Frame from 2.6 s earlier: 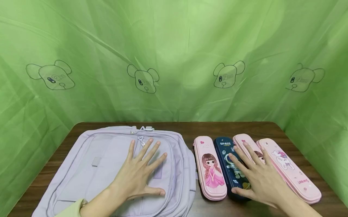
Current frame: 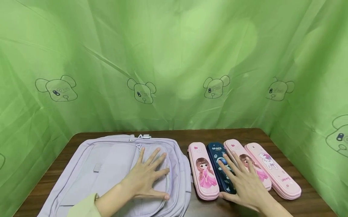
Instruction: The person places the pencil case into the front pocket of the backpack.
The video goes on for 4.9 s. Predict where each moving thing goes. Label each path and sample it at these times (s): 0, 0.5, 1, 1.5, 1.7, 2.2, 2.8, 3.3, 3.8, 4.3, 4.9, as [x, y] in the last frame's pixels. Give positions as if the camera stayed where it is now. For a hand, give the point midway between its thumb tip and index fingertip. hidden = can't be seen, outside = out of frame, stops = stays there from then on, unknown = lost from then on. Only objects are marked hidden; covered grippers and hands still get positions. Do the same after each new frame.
lilac backpack: [119, 177] [123, 179] [124, 182] [124, 182] [124, 182] [124, 182] [124, 182] [123, 183] [126, 183] stops
pink princess pencil case: [203, 171] [203, 171] [203, 171] [200, 168] [200, 166] [200, 152] [166, 184] [163, 185] [150, 192] [143, 193] [138, 193]
left hand: [167, 184] [139, 179] [121, 181] [112, 173] [100, 171] [92, 173] stops
right hand: [218, 179] [207, 181] [199, 183] [200, 180] [202, 175] [205, 164] [183, 191] [180, 192] [164, 198] [163, 193] [159, 194]

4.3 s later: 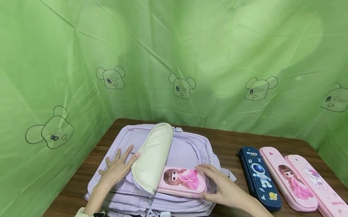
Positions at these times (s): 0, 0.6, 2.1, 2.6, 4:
dark blue astronaut pencil case: [260, 178] [260, 178] [260, 178] [259, 178] [255, 169]
right hand: [195, 185] [191, 185] [200, 177] [261, 182] [269, 187]

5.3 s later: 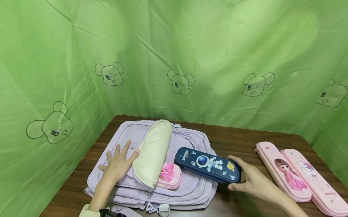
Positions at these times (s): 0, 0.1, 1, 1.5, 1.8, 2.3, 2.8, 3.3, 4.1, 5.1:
dark blue astronaut pencil case: [208, 165] [207, 164] [192, 156] [186, 154] [180, 155] [179, 155] [178, 153] [175, 153] [171, 153] [171, 153]
right hand: [228, 173] [226, 172] [212, 160] [205, 157] [193, 158] [193, 158] [193, 155] [186, 154] [175, 156] [195, 163]

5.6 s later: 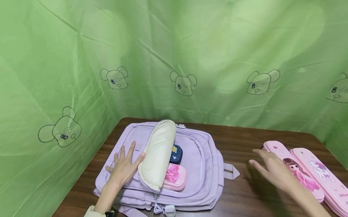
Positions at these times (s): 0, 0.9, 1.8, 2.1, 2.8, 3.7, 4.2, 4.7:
pink princess pencil case: [293, 170] [288, 170] [266, 161] [252, 156] [231, 153] [201, 159] [200, 160] [200, 163]
right hand: [251, 157] [288, 175] [270, 167] [257, 162] [236, 163] [210, 170] [210, 172] [210, 175]

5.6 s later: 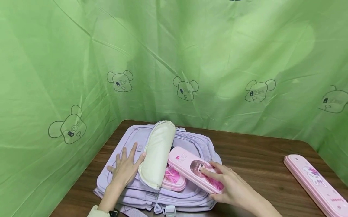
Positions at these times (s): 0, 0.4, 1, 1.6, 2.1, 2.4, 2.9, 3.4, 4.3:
lilac backpack: [161, 168] [161, 168] [162, 167] [163, 167] [162, 168] [163, 168] [166, 173] stops
pink princess pencil case: [197, 170] [196, 173] [198, 161] [194, 163] [192, 165] [189, 165] [182, 172] [184, 176] [183, 179]
right hand: [206, 183] [204, 187] [203, 176] [200, 177] [199, 178] [198, 177] [190, 183] [190, 187] [194, 187]

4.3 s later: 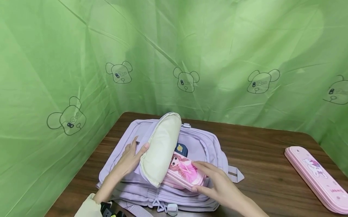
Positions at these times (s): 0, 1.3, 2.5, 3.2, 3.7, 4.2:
right hand: [192, 177] [195, 179] [187, 178] [184, 178] [182, 177] [181, 178]

